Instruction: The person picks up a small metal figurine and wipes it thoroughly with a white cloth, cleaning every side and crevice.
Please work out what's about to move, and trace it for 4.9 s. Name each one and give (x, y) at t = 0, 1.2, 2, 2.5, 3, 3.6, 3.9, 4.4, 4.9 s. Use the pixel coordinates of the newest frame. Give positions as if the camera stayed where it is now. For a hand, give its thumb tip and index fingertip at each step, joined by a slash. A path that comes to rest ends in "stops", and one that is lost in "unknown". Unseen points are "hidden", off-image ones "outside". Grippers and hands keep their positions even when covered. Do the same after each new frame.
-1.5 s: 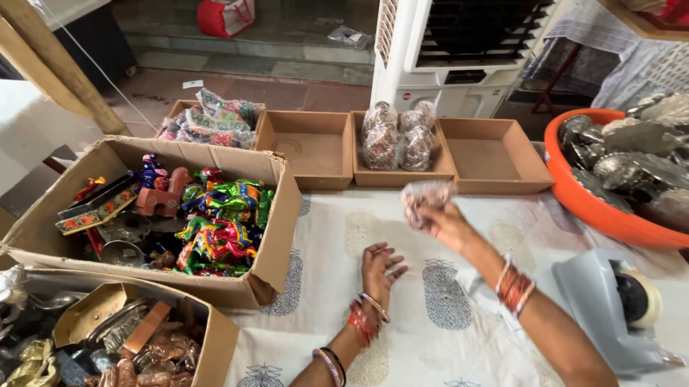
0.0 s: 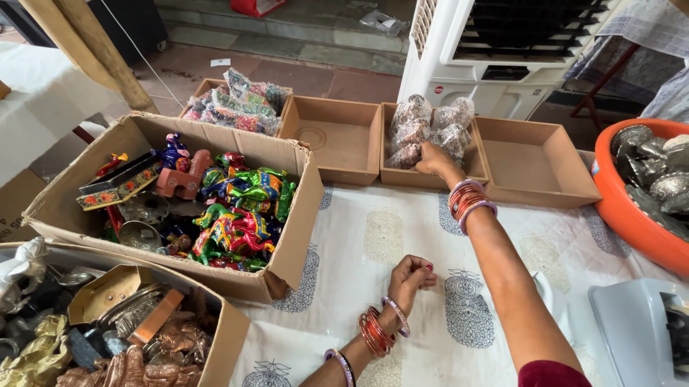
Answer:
plastic-wrapped figurine: (408, 152) (423, 127) (399, 127) stops
small copper figurine: hidden outside outside outside outside outside (212, 317) (415, 254) (415, 261)
left hand: (425, 268)/(428, 267) (441, 268)/(437, 264) (419, 266)/(415, 255) (387, 286)/(389, 270) outside/(329, 359) (409, 246)/(413, 243) (395, 250)/(403, 247) (373, 247)/(392, 249) (407, 279)/(404, 252)
right hand: (420, 166)/(421, 156) (433, 147)/(439, 119) (324, 370)/(283, 324) (315, 334)/(290, 308) outside outside/(106, 384) (240, 293)/(231, 249) (432, 254)/(425, 254) (427, 272)/(433, 269)

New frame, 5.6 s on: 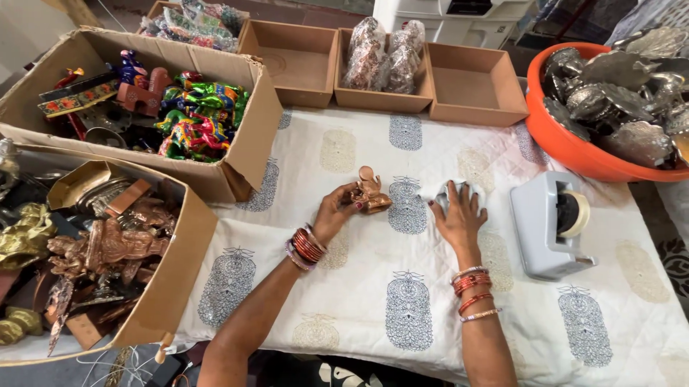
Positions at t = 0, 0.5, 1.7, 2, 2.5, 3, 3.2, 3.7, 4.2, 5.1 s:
small copper figurine: (368, 193) (365, 188) (411, 200) (391, 177) (388, 188) (394, 192) (381, 184) (369, 180) (359, 187) (359, 187)
white cloth: (456, 197) (440, 187) (438, 171) (396, 182) (404, 175) (416, 177) (394, 177) (429, 194) (412, 209) (404, 234)
left hand: (360, 206)/(358, 184) (357, 193)/(354, 178) (412, 200)/(414, 182) (379, 177)/(381, 163) (386, 182)/(388, 164) (392, 186)/(393, 168) (377, 178)/(378, 164) (377, 190)/(365, 174) (390, 189)/(381, 169) (382, 219)/(381, 201)
right hand: (429, 206)/(451, 183) (442, 199)/(445, 177) (427, 188)/(436, 168) (387, 203)/(390, 178) (397, 201)/(402, 179) (410, 191)/(409, 178) (383, 200)/(392, 170) (457, 186)/(439, 176) (433, 191)/(423, 186) (434, 203)/(427, 191)

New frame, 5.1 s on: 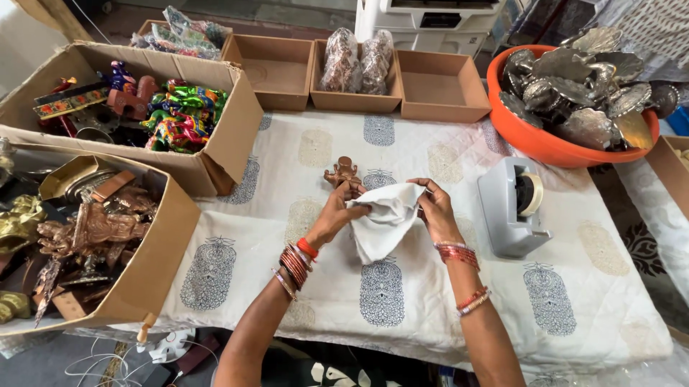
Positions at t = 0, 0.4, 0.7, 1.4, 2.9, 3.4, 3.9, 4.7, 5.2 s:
white cloth: (383, 218) (360, 232) (358, 232) (375, 234) (407, 229) (403, 227) (406, 226) (401, 223) (400, 225)
left hand: (366, 210)/(365, 194) (357, 206)/(364, 198) (356, 214)/(358, 205) (368, 218)/(357, 194) (361, 223)/(365, 218) (355, 217)/(358, 208) (378, 228)/(369, 217) (367, 245)/(360, 245) (377, 255)/(361, 257)
right hand: (415, 195)/(408, 185) (407, 210)/(400, 194) (394, 225)/(388, 222) (387, 203)/(384, 195) (448, 184)/(439, 171) (447, 186)/(446, 186) (441, 193)/(446, 193) stops

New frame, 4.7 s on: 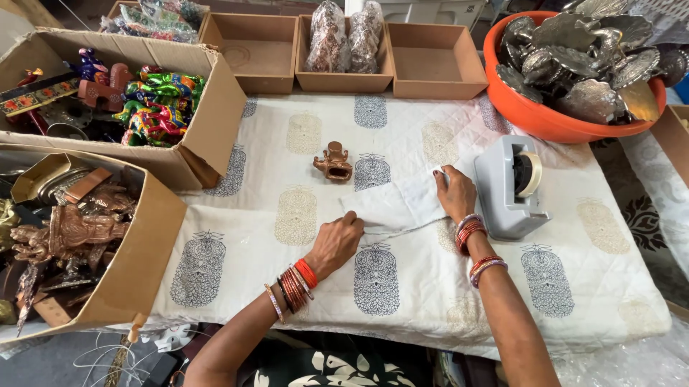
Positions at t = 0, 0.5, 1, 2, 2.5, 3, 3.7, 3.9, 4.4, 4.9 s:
small copper figurine: (333, 162) (333, 162) (333, 162) (333, 162) (333, 162) (335, 158) (306, 162) (313, 160) (323, 180) (309, 181)
white cloth: (394, 206) (393, 208) (413, 202) (378, 211) (375, 207) (416, 164) (382, 179) (378, 171) (396, 181) (400, 184)
left hand: (359, 231)/(353, 231) (370, 241)/(354, 244) (390, 215)/(397, 206) (336, 189)/(337, 186) (352, 188)/(344, 175) (333, 155)/(317, 161) (294, 152)/(310, 148) (301, 150)/(318, 145) (319, 166)/(314, 166) (384, 178)/(369, 175)
right hand: (436, 173)/(441, 171) (436, 173)/(441, 173) (430, 166)/(435, 171) (396, 179)/(395, 172) (387, 191)/(400, 185) (436, 156)/(429, 151) (380, 154)/(386, 147) (383, 152)/(385, 159) (408, 161)/(415, 163) (415, 160)/(420, 173)

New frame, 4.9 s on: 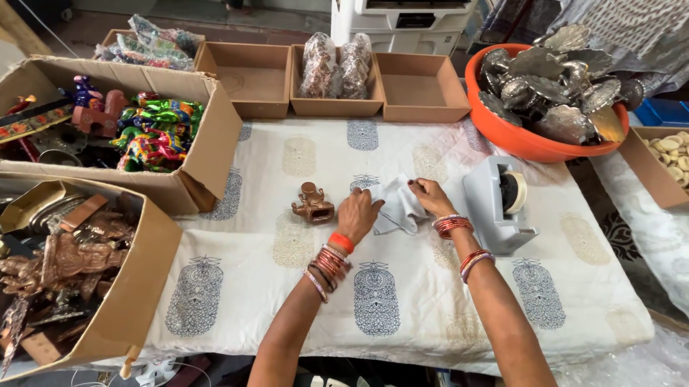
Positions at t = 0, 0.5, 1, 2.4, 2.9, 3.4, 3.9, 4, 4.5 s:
small copper figurine: (312, 204) (312, 204) (312, 204) (303, 206) (327, 209) (352, 199) (349, 189) (347, 196) (346, 195)
white cloth: (397, 206) (391, 205) (389, 211) (407, 196) (432, 192) (364, 188) (355, 197) (357, 194) (361, 196)
left hand: (382, 201)/(367, 199) (366, 185)/(361, 183) (364, 193)/(366, 182) (294, 196)/(273, 207) (327, 204)/(319, 206) (341, 181)/(368, 184) (328, 179)/(352, 179) (329, 183)/(353, 181) (326, 183)/(352, 186)
right hand: (410, 183)/(415, 195) (407, 185)/(411, 187) (391, 192)/(412, 189) (421, 187)/(416, 183) (436, 187)/(432, 181) (355, 216)/(362, 189) (351, 222)/(356, 193) (348, 227)/(350, 199) (354, 225)/(358, 195)

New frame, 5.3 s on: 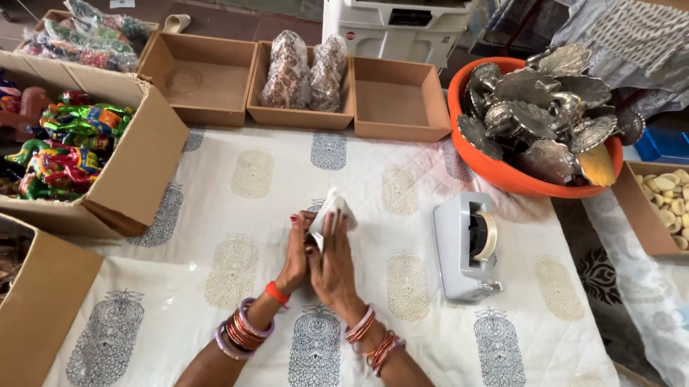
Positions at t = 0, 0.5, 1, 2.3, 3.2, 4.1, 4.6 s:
small copper figurine: (312, 233) (302, 215) (325, 219) (316, 203) (308, 194) (327, 209) (326, 212)
white cloth: (331, 215) (314, 215) (333, 221) (328, 189) (310, 202) (343, 198) (344, 195)
left hand: (295, 220)/(318, 220) (281, 201)/(310, 198) (315, 202)/(329, 201) (308, 195)/(322, 186) (308, 192)/(313, 182) (320, 202)/(329, 194) (320, 205)/(329, 196)
right hand: (310, 246)/(330, 213) (308, 242)/(312, 215) (325, 241)/(335, 218) (308, 222)/(320, 190) (308, 228)/(319, 198) (338, 214)/(352, 191) (337, 212)/(352, 188)

